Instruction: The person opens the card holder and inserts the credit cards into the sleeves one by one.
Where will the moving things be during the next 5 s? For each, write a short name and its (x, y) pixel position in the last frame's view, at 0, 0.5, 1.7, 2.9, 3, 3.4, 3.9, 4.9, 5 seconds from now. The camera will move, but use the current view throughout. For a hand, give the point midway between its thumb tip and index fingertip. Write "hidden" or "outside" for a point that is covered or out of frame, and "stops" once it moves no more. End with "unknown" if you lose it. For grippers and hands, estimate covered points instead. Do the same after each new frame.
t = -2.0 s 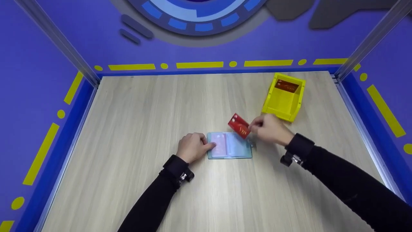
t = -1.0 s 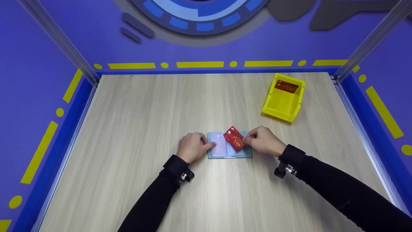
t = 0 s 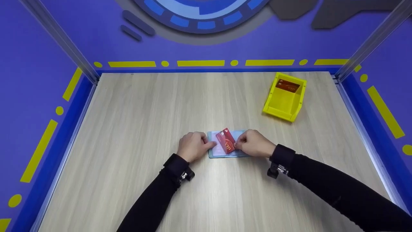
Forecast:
right hand: (242, 150) (240, 151) (231, 151) (242, 136) (242, 136) (242, 136) (243, 139) (238, 131) (237, 131)

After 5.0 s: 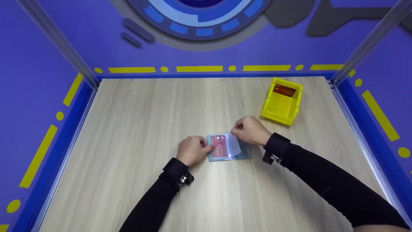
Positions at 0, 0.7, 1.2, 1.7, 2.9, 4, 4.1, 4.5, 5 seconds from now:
right hand: (235, 135) (220, 138) (218, 138) (245, 110) (297, 90) (297, 89) (297, 89) (298, 89) (302, 87)

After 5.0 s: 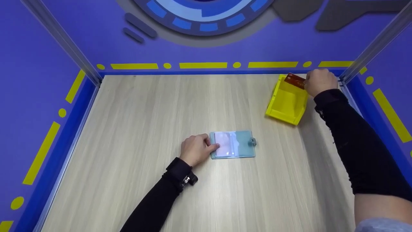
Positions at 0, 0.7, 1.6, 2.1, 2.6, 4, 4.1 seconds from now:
red VIP card: (295, 81) (290, 77) (245, 126) (241, 138) (239, 140) (237, 141) (236, 142)
right hand: (309, 85) (303, 84) (257, 131) (253, 144) (253, 146) stops

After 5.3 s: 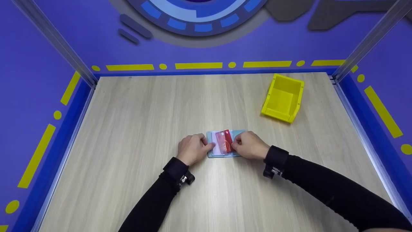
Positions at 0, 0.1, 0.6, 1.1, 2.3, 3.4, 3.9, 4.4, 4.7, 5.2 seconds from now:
light blue card holder: (228, 144) (228, 144) (228, 142) (227, 141) (229, 143) (242, 138) (231, 139) (230, 142) (229, 140) (230, 137)
left hand: (212, 148) (212, 148) (211, 148) (212, 148) (212, 148) (212, 146) (213, 145) (218, 136) (223, 133) (224, 136)
right hand: (238, 149) (236, 149) (232, 150) (232, 149) (250, 140) (260, 130) (234, 130) (226, 132) (231, 135) (237, 141)

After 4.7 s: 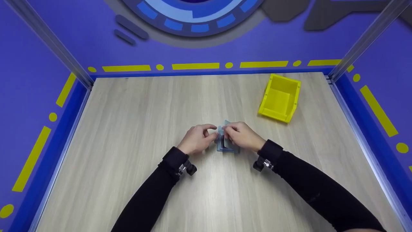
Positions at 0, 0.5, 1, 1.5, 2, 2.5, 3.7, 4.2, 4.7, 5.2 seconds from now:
light blue card holder: (227, 140) (228, 138) (226, 138) (227, 138) (236, 123) (230, 122) (225, 137) stops
left hand: (220, 134) (221, 137) (215, 140) (216, 142) (213, 141) (214, 140) (212, 139) (214, 142) (214, 138) (215, 132)
right hand: (228, 136) (235, 141) (237, 136) (233, 133) (241, 120) (232, 126) (232, 132) (239, 140) (237, 142) (233, 147)

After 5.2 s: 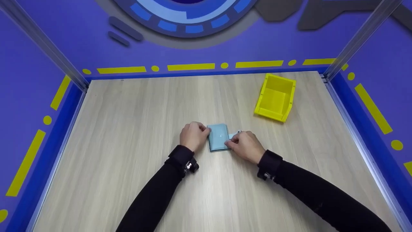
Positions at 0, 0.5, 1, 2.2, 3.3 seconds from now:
left hand: (211, 133) (210, 138) (214, 146) stops
right hand: (229, 147) (239, 141) (243, 137) (223, 138) (223, 139)

